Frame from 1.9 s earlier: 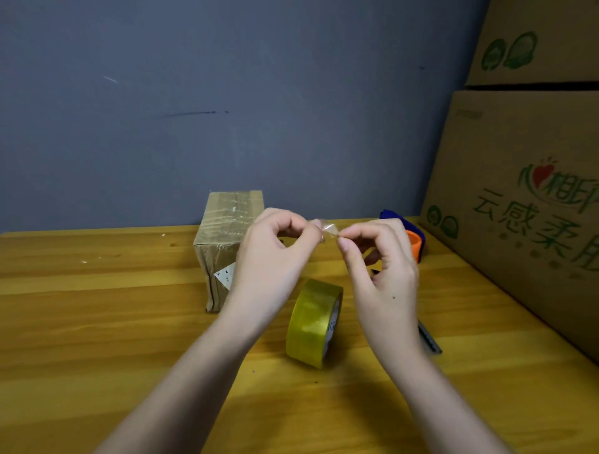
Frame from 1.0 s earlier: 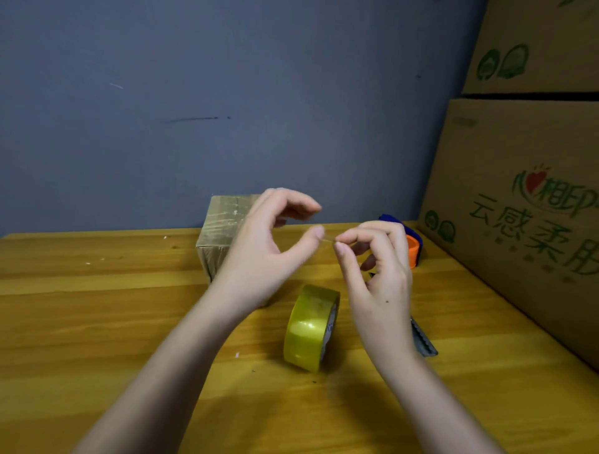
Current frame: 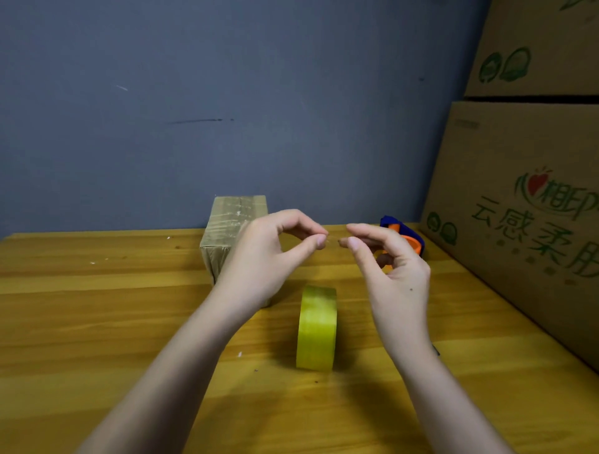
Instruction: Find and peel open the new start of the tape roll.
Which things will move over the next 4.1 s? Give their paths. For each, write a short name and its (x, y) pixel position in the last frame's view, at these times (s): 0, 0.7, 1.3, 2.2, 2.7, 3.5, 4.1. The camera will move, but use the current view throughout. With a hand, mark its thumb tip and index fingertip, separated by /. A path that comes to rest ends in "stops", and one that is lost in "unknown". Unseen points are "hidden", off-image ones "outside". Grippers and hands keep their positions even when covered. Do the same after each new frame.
yellowish clear tape roll: (317, 329) (323, 331) (319, 327) (327, 299) (327, 301) (317, 306) (342, 336)
left hand: (326, 236)/(326, 235) (289, 202)/(287, 245) (336, 282)/(345, 304) (348, 305)/(339, 322) (352, 321)/(341, 323) (357, 340)/(341, 310) (365, 380)/(347, 346)
right hand: (352, 239)/(348, 223) (353, 240)/(348, 241) (338, 245)/(340, 249) (343, 253)/(339, 265) (355, 268)/(354, 261) (340, 247)/(307, 266) (335, 261)/(305, 293)

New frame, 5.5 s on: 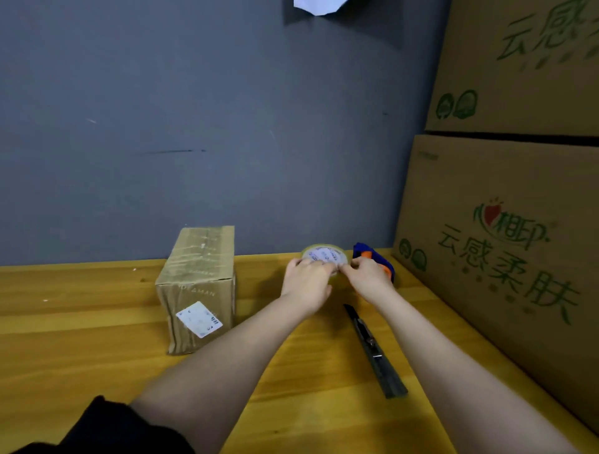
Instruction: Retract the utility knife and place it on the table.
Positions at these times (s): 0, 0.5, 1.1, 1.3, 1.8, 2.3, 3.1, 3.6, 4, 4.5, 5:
yellowish clear tape roll: (324, 261) (324, 280) stops
black and silver utility knife: (374, 351) (374, 351) (374, 351) (376, 357) (368, 353) (287, 305) (280, 315) (273, 322) stops
left hand: (329, 280)/(335, 264) (324, 292)/(330, 274) (364, 344)/(361, 322) (379, 346)/(377, 340) (365, 331)/(361, 324) (290, 311)/(296, 336) (284, 325)/(297, 323) (282, 351)/(298, 332) (284, 362)/(299, 336) (287, 349)/(295, 321) (284, 351)/(289, 325)
right hand: (341, 259)/(347, 265) (338, 279)/(346, 280) (356, 327)/(374, 311) (355, 348)/(377, 345) (347, 343)/(349, 345) (269, 292)/(265, 297) (272, 307)/(262, 307) (260, 328)/(257, 299) (260, 340)/(260, 301) (268, 335)/(264, 307) (263, 335)/(263, 303)

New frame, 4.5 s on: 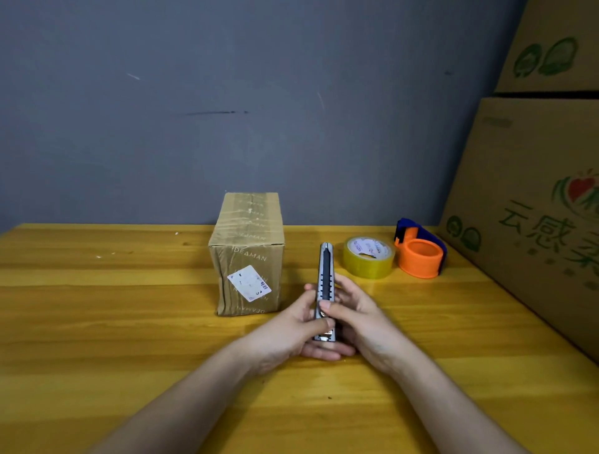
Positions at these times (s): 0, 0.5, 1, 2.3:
black and silver utility knife: (326, 292) (322, 291) (330, 281) (322, 272)
left hand: (339, 320)/(346, 293) (335, 322)/(338, 296) (330, 318)/(329, 281) (320, 288)/(310, 273)
right hand: (318, 304)/(313, 276) (313, 304)/(312, 273) (328, 282)/(331, 275) (323, 276)/(320, 281)

